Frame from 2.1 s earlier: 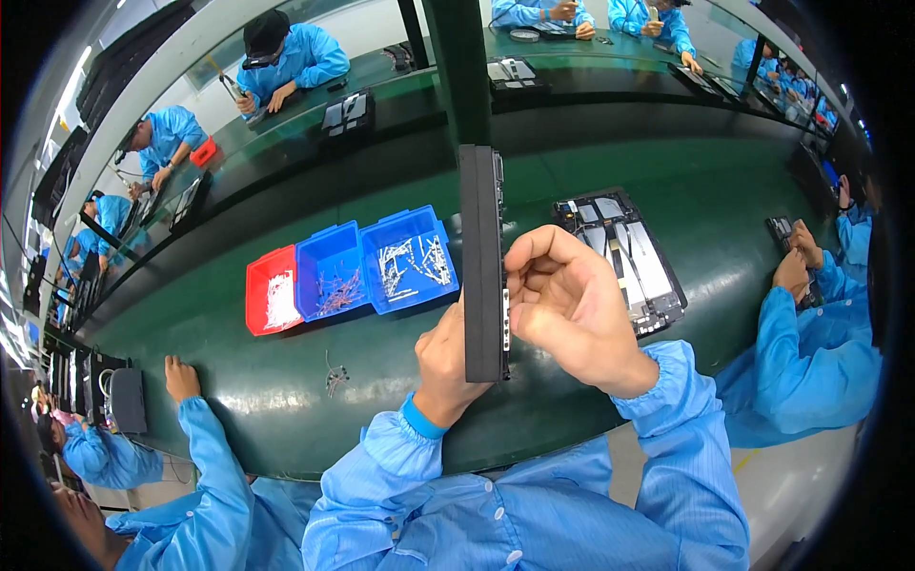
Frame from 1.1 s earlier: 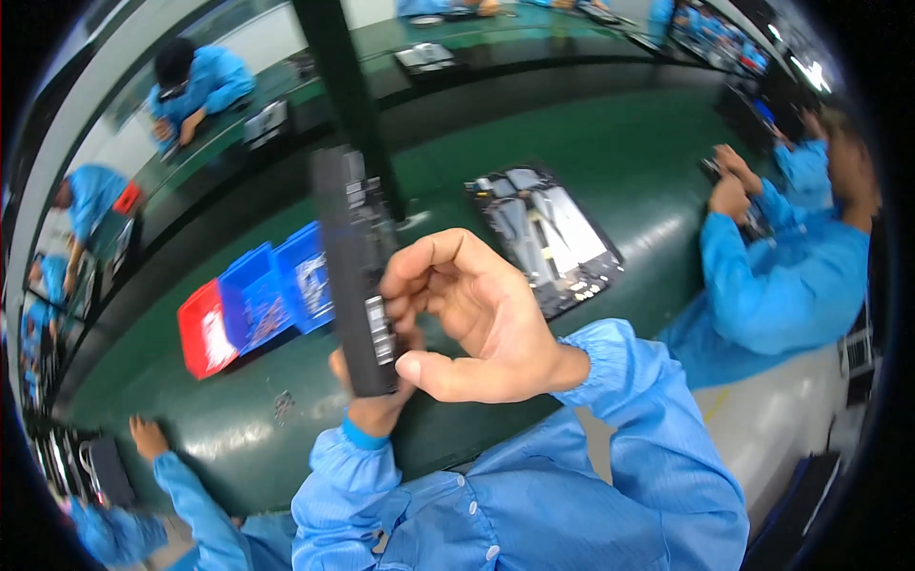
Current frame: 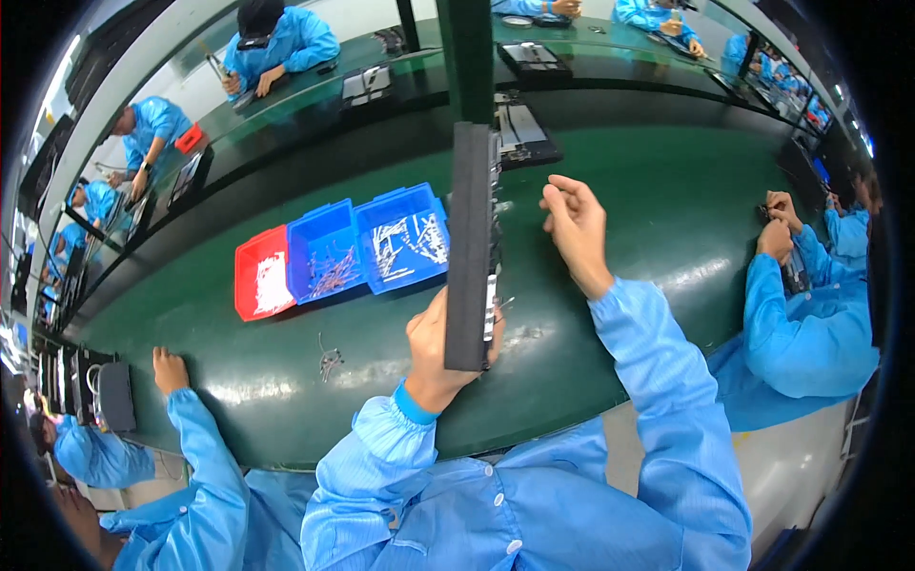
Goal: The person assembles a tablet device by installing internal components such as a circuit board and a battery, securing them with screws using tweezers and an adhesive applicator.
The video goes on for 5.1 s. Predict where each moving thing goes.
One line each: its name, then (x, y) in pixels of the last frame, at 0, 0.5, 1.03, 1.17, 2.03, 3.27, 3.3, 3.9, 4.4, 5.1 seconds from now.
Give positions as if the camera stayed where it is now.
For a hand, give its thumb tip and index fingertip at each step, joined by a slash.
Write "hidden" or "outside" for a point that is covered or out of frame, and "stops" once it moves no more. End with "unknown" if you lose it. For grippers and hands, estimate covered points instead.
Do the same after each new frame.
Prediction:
open tablet assembly on black foam pad: (473, 246) (479, 253) (479, 249) (488, 252) (488, 253) (427, 249) (420, 256) (566, 189) (523, 144) (523, 144)
white side-button strip: (490, 307) (500, 312) (501, 310) (507, 315) (508, 314) (431, 279) (431, 279) hidden hidden hidden
left hand: (485, 312)/(477, 292) (493, 318)/(483, 276) (497, 316)/(485, 272) (497, 316)/(486, 270) (502, 322)/(477, 272) (495, 322)/(489, 303) (504, 321)/(499, 302) (540, 345)/(526, 317) (382, 374)/(381, 361) (338, 369)/(335, 361)
right hand: (545, 187)/(548, 178) (510, 290)/(500, 247) (505, 284)/(496, 250) (512, 288)/(502, 254) (514, 321)/(505, 253) (616, 275)/(611, 246) (625, 286)/(612, 266) (648, 206)/(635, 211) (576, 196)/(570, 187) (572, 189)/(567, 185)

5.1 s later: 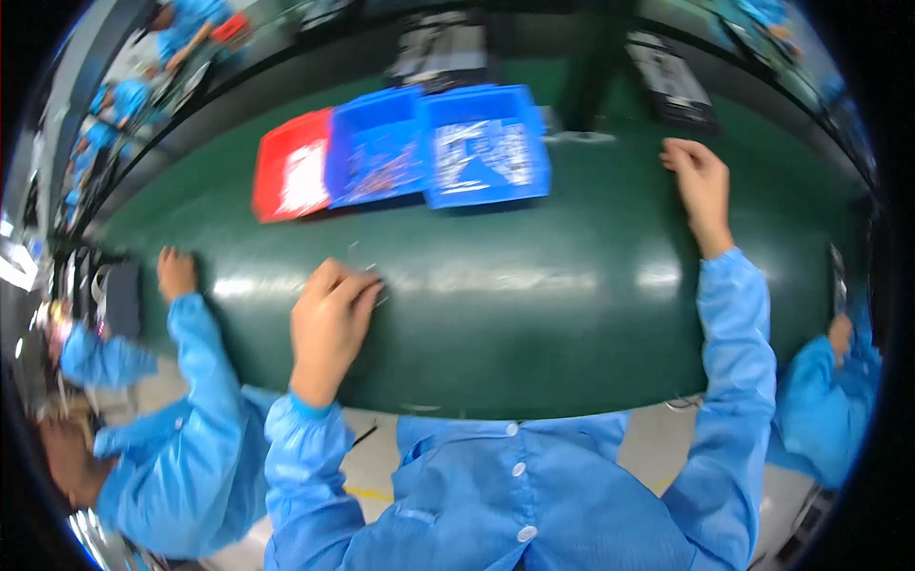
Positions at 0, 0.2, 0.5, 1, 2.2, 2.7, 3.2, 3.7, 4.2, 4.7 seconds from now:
open tablet assembly with silver interior: (838, 278) (838, 278) (838, 278) (838, 278) (838, 278) (838, 278) (838, 278) (838, 278) (746, 76) (742, 104)
thin wire with small round component: hidden (354, 277) (332, 283) (452, 256) (538, 262) (533, 269) (548, 266) (577, 284) (593, 285) (597, 277)
left hand: (368, 289)/(366, 280) (361, 295)/(358, 291) (324, 281)/(319, 281) (422, 251)/(429, 244) (524, 268)/(528, 255) (520, 269)/(522, 258) (519, 265)/(522, 255) (549, 286)/(551, 277) (571, 285)/(574, 278) (571, 278)/(572, 275)
right hand: (672, 145)/(666, 139) (666, 129)/(671, 119) (662, 130)/(658, 120) (605, 194)/(607, 171) (549, 273)/(554, 266) (546, 283)/(548, 275) (585, 274)/(585, 270) (750, 144)/(747, 138) (753, 110)/(746, 115) (723, 128)/(717, 132)

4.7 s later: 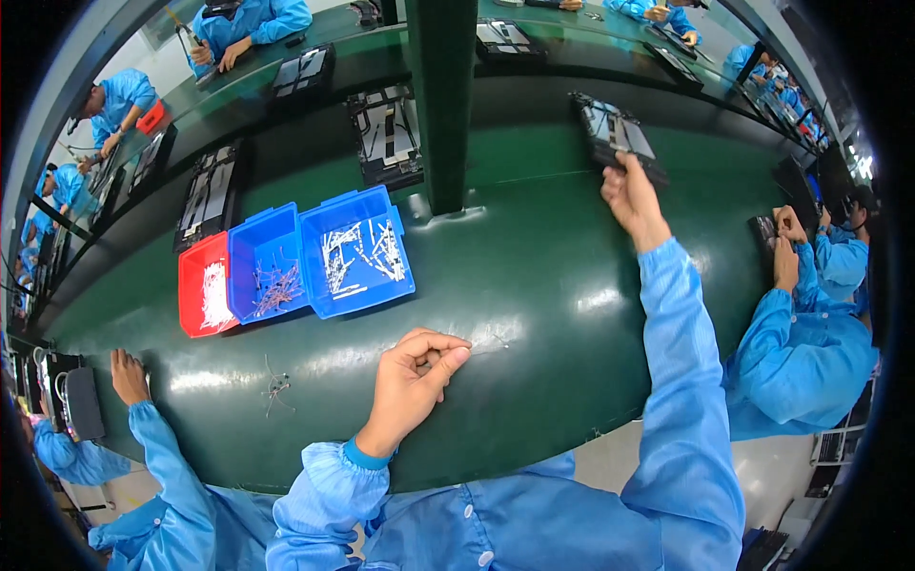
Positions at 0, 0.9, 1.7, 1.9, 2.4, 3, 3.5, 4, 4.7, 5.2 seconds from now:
open tablet assembly with silver interior: (618, 137) (510, 388) (481, 414) stops
thin wire with small round component: (488, 347) (523, 381) (443, 411) (427, 414) (425, 392) (420, 384) (418, 386) (419, 387) (420, 385) (431, 377)
left hand: (461, 354)/(463, 350) (506, 393)/(505, 383) (433, 423)/(432, 412) (417, 420)/(417, 410) (412, 407)/(401, 377) (411, 384)/(410, 383) (410, 385)/(406, 388) (411, 387)/(406, 392) (407, 390)/(405, 389) (424, 382)/(413, 375)
right hand: (619, 155)/(613, 161) (552, 295)/(554, 266) (479, 386)/(483, 347) (437, 431)/(428, 407) (440, 399)/(437, 389) (440, 389)/(441, 382) (439, 392)/(440, 385) (441, 396)/(446, 391) (443, 397)/(447, 392) (452, 378)/(458, 372)

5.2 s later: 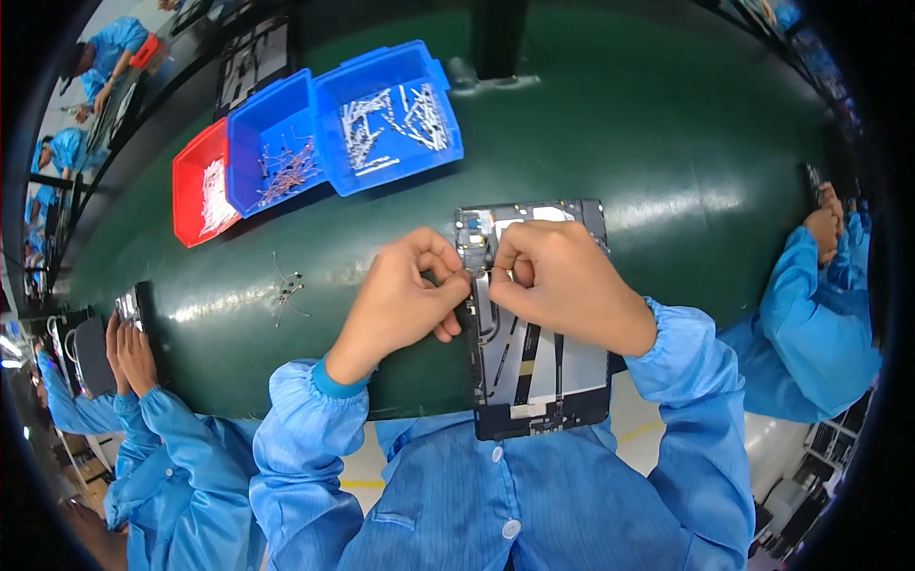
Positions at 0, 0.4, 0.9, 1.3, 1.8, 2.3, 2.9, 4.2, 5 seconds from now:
white side-button strip: hidden hidden hidden hidden hidden hidden (362, 130) (411, 240) (589, 297)
left hand: (469, 279)/(455, 270) (472, 272)/(458, 266) (462, 250)/(455, 246) (460, 248)/(455, 247) (460, 249)/(457, 249) (456, 245)/(453, 248) (415, 220)/(415, 219) (389, 224)/(407, 233) (475, 363)/(448, 294)
right hand: (506, 274)/(514, 266) (400, 130)/(403, 126) (391, 125)/(379, 110) (404, 128)/(394, 118) (395, 121)/(391, 103) (382, 149)/(386, 132) (373, 140)/(384, 136) (439, 246)/(428, 235) (589, 280)/(594, 282)

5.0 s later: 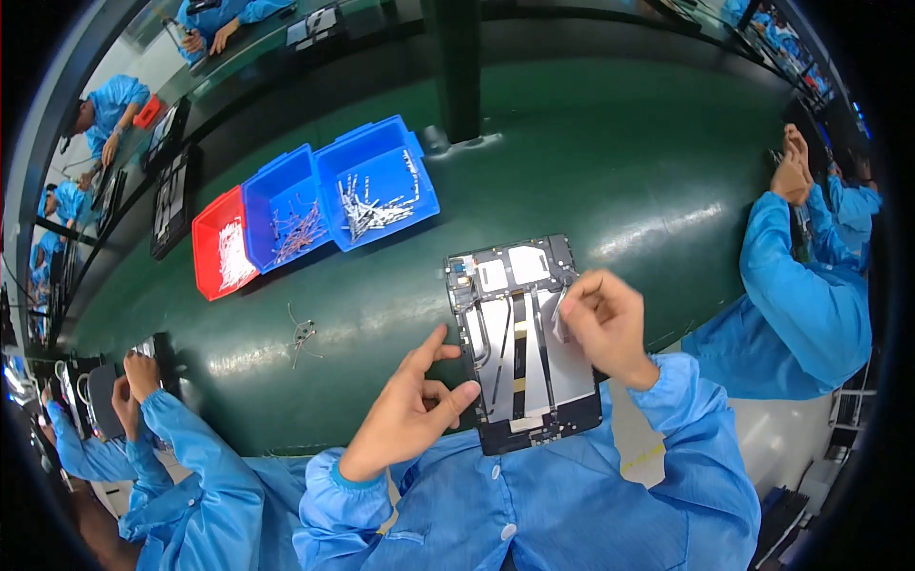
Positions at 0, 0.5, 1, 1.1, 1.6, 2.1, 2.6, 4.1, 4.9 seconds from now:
open tablet assembly with silver interior: (522, 344) (509, 247) (469, 177) (464, 177) (471, 176) (481, 181) (484, 182) (456, 181) (523, 79)
white side-button strip: (563, 317) (621, 253) (527, 245) (521, 243) (524, 251) (529, 257) (531, 257) (373, 216) hidden
left hand: (471, 386)/(442, 332) (530, 304)/(527, 282) (491, 247)/(467, 188) (490, 245)/(464, 185) (489, 250)/(462, 181) (491, 251)/(466, 181) (496, 243)/(466, 178) (494, 263)/(489, 240) (528, 288)/(517, 270)
right hand: (561, 302)/(565, 303) (629, 255)/(625, 255) (539, 238)/(541, 236) (533, 239)/(535, 234) (531, 249)/(539, 245) (540, 251)/(549, 256) (543, 226)/(540, 218) (657, 207)/(640, 175) (574, 97)/(560, 100)

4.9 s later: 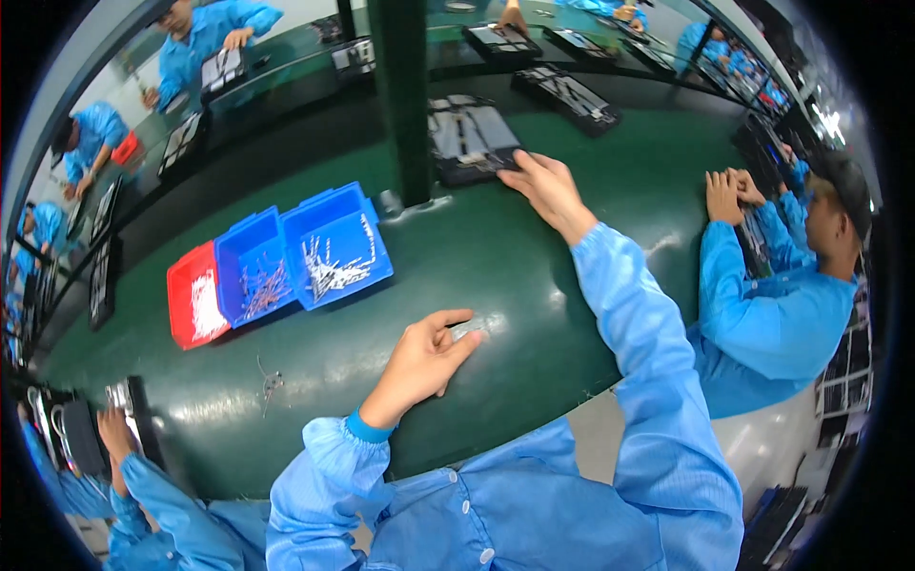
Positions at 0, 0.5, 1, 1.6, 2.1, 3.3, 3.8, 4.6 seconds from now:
open tablet assembly with silver interior: (470, 138) (326, 160) stops
open tablet assembly on black foam pad: (566, 97) (566, 97) (540, 88) (520, 184) (510, 323) (468, 361) stops
thin wire with small round component: hidden hidden hidden hidden hidden (278, 385) (265, 375) (408, 371)
left hand: (476, 337)/(466, 321) (460, 346)/(459, 335) (468, 343)/(467, 328) (462, 355)/(457, 337) (519, 436)/(461, 343) (288, 395)/(281, 385) (259, 379)/(254, 376) (395, 371)/(395, 369)
right hand: (519, 153)/(507, 156) (582, 122)/(582, 125) (576, 99)/(566, 112) (569, 220)/(537, 253) (586, 296)/(586, 280) (565, 309)/(556, 298) (557, 300)/(548, 294) (427, 385)/(424, 371)

